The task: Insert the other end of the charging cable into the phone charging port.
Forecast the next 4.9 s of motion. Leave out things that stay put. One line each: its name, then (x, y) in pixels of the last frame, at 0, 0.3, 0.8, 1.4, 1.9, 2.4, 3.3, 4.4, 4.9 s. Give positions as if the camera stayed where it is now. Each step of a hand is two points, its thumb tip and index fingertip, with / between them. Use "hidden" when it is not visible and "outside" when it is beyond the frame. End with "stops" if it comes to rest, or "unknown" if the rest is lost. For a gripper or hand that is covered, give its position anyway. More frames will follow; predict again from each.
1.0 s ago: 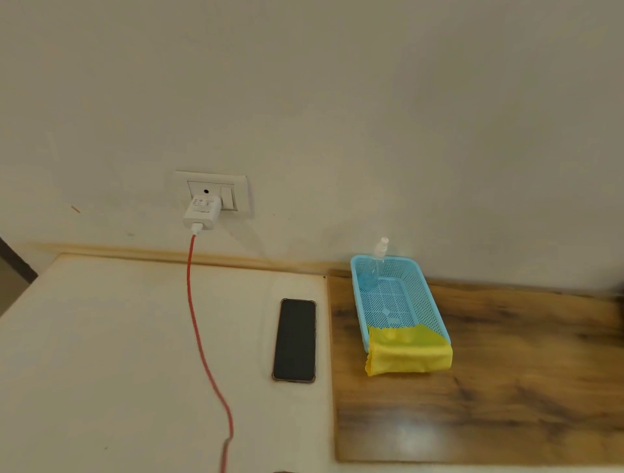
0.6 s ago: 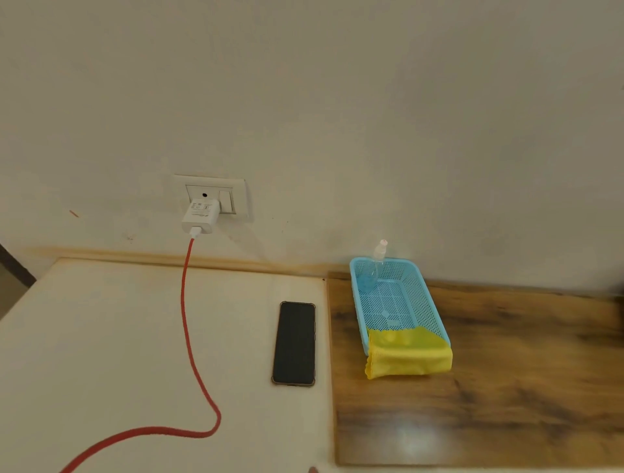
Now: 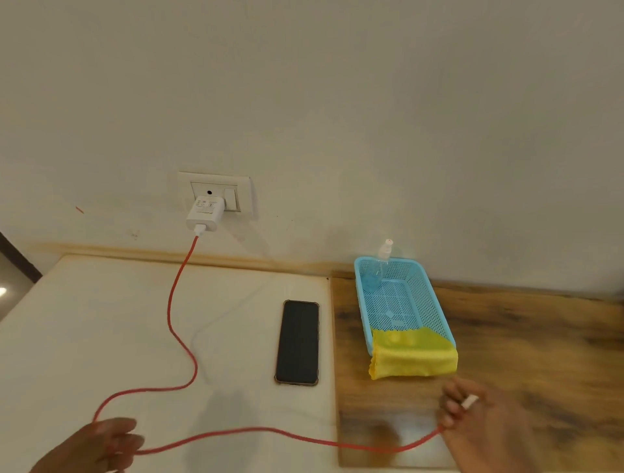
red charging cable: (161, 450) (247, 380) (196, 367) (216, 374) (228, 385) (227, 384) (224, 451) stops
left hand: (136, 419)/(137, 443) (230, 344)/(218, 329) (291, 373)/(287, 318) (291, 375)/(280, 316) (288, 377)/(284, 320) (288, 375)/(285, 320) (288, 375)/(286, 322) (289, 376)/(287, 322) (287, 325)/(267, 278)
right hand: (449, 359)/(441, 370) (334, 393)/(327, 377) (292, 400)/(296, 399) (296, 398)/(297, 403) (296, 396)/(298, 402) (298, 390)/(303, 391) outside/(294, 400) unknown

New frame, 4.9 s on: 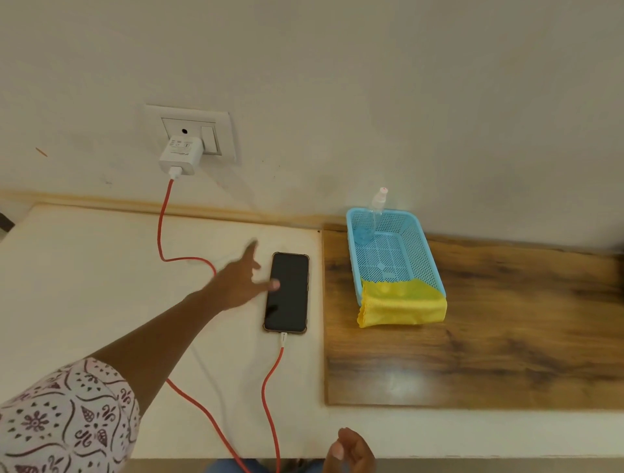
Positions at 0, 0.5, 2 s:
left hand: (273, 275)/(252, 228) (227, 206)/(204, 149) (237, 224)/(212, 165)

